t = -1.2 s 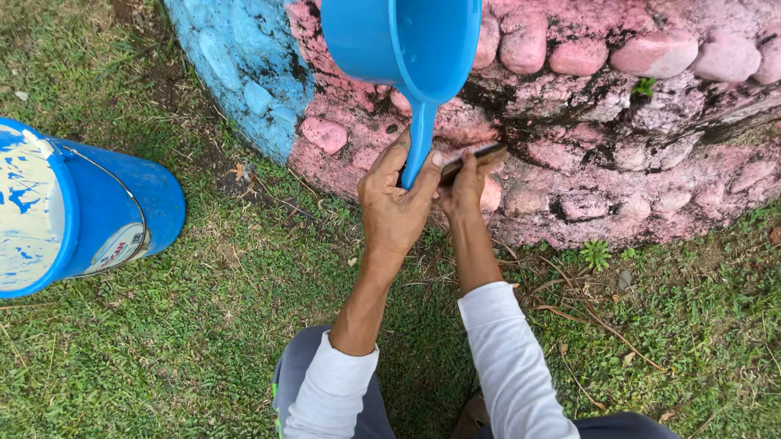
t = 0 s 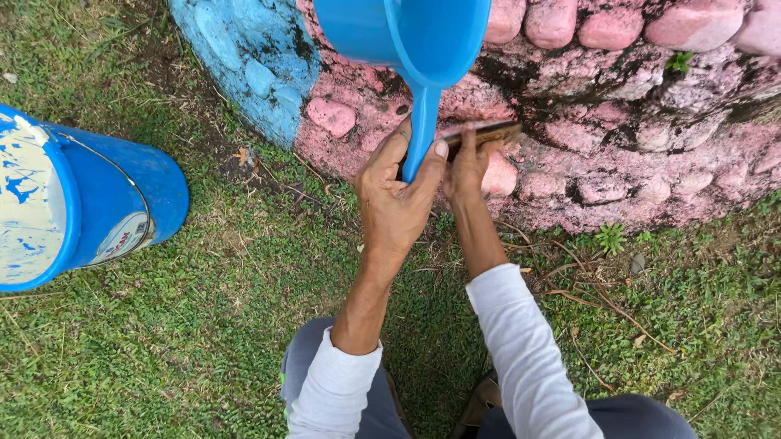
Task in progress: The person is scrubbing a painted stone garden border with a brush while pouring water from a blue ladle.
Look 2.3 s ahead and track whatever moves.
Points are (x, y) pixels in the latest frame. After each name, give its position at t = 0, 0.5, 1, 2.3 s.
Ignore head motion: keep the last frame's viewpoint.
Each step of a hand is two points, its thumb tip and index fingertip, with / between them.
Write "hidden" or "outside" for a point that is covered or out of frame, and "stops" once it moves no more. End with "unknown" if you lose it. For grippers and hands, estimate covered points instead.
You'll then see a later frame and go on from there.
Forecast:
blue plastic ladle: (410, 43) (404, 56) (415, 50) (391, 55)
wooden scrub brush: (483, 135) (488, 147) (474, 147) (566, 176)
left hand: (440, 150)/(431, 126) (432, 155)/(417, 121) (442, 150)/(430, 118) (423, 149)/(406, 114)
right hand: (474, 125)/(484, 127) (474, 134)/(478, 138) (461, 136)/(468, 134) (576, 209)/(575, 172)

